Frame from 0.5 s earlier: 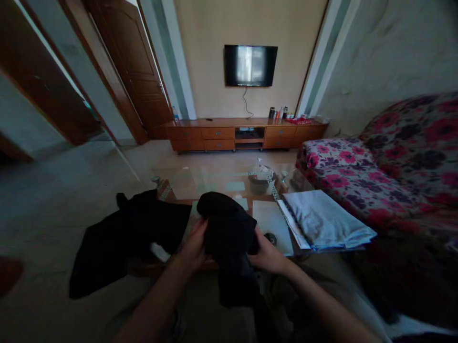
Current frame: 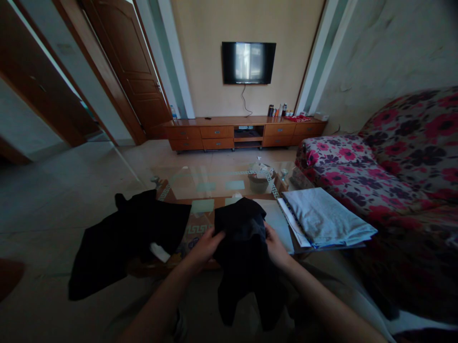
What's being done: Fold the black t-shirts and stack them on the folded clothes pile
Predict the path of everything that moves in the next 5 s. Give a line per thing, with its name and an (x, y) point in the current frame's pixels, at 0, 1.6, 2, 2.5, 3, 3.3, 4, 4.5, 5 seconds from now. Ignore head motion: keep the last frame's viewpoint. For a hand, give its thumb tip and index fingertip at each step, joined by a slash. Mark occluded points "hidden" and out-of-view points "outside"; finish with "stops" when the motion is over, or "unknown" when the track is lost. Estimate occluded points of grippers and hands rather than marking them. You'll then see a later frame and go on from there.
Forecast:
black t-shirt with patterned chest band: (245, 255) (235, 235) (236, 235) (233, 234) (227, 234) (219, 224) (233, 265) (237, 281) (254, 249)
right hand: (252, 235)/(250, 225) (262, 220)/(261, 215) (274, 215)/(273, 214) unknown

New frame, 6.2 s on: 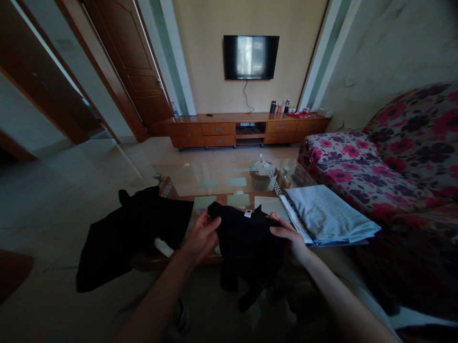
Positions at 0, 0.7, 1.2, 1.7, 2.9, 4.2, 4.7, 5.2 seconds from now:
black t-shirt with patterned chest band: (249, 246) (242, 244) (235, 272) (210, 334) hidden (285, 292) (258, 290) (238, 298)
left hand: (223, 218)/(223, 206) (219, 224)/(214, 222) (191, 257)/(194, 249) (92, 261)/(116, 250) outside/(250, 286) (169, 239)/(178, 227) (108, 233)/(125, 222) outside/(27, 173)
right hand: (271, 229)/(275, 225) (272, 219)/(281, 219) (295, 262)/(289, 249) (380, 293)/(340, 254) unknown

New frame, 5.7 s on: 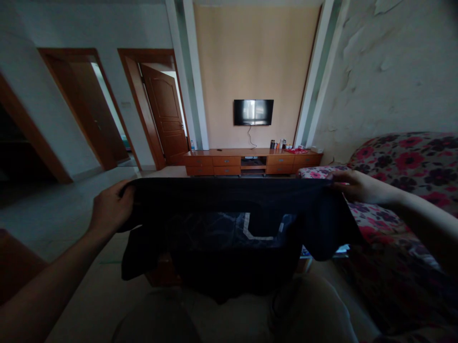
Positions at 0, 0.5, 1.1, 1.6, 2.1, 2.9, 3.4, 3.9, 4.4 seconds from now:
black t-shirt with patterned chest band: (233, 233) (230, 228) (236, 222) (237, 231) stops
left hand: (135, 187)/(140, 185) (126, 187)/(132, 188) (177, 181)/(177, 183) (202, 194)/(201, 196) (214, 206)/(212, 207) (224, 207)/(222, 201) (221, 207)/(221, 204) (214, 226)/(214, 222) (212, 238)/(211, 231)

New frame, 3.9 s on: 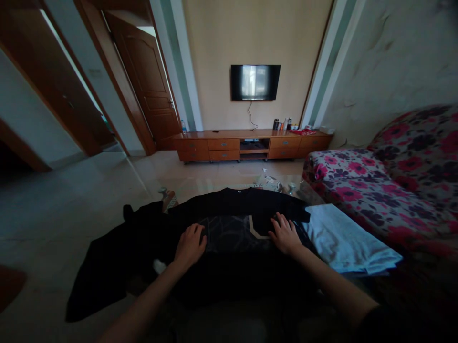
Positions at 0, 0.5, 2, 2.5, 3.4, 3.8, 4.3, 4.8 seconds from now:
left hand: (205, 235)/(205, 228) (203, 251)/(201, 240) (179, 213)/(177, 211) (210, 242)/(214, 233) (207, 243)/(208, 229) (207, 242)/(208, 229) unknown
right hand: (270, 231)/(271, 219) (271, 256)/(271, 239) (268, 253)/(270, 237) (267, 252)/(270, 236) (306, 214)/(313, 222) (279, 224)/(273, 218) (292, 224)/(290, 215) (298, 222)/(298, 219)

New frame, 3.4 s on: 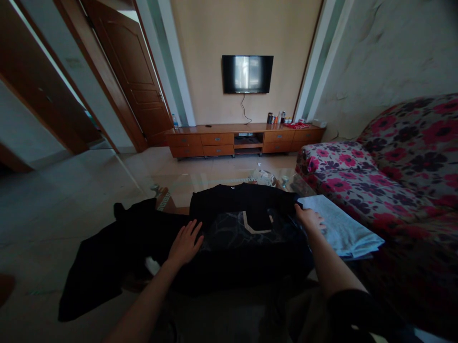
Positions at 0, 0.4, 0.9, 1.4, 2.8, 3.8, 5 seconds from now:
right hand: (298, 206)/(305, 214) (272, 217)/(267, 211) (285, 216)/(283, 208) (290, 214)/(290, 211) (264, 199)/(272, 191) (276, 200)/(282, 201) (262, 198)/(269, 192)

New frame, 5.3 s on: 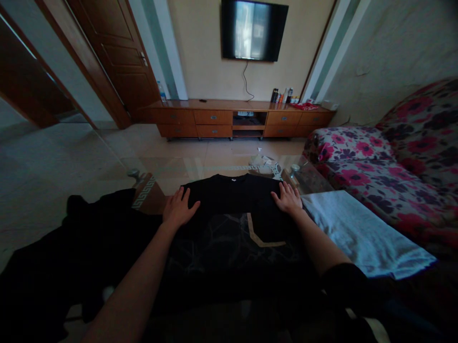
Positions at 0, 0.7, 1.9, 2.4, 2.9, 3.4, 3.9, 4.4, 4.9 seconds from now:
black t-shirt with patterned chest band: (235, 240) (238, 254) (245, 267) (248, 308) (248, 277) (246, 263) (245, 263) (243, 271) (245, 274)
left hand: (198, 202)/(188, 189) (187, 206)/(190, 204) outside outside/(151, 327) (145, 327)/(154, 261) (130, 330)/(151, 276) (123, 304)/(132, 290) (114, 303)/(132, 281) (91, 315)/(110, 293)
right hand: (274, 192)/(281, 183) (301, 197)/(297, 201) (351, 340)/(355, 328) (348, 277)/(341, 282) (348, 284)/(329, 241) (359, 278)/(337, 241) (366, 263)/(353, 255) (368, 271)/(350, 263) (396, 271)/(372, 262)

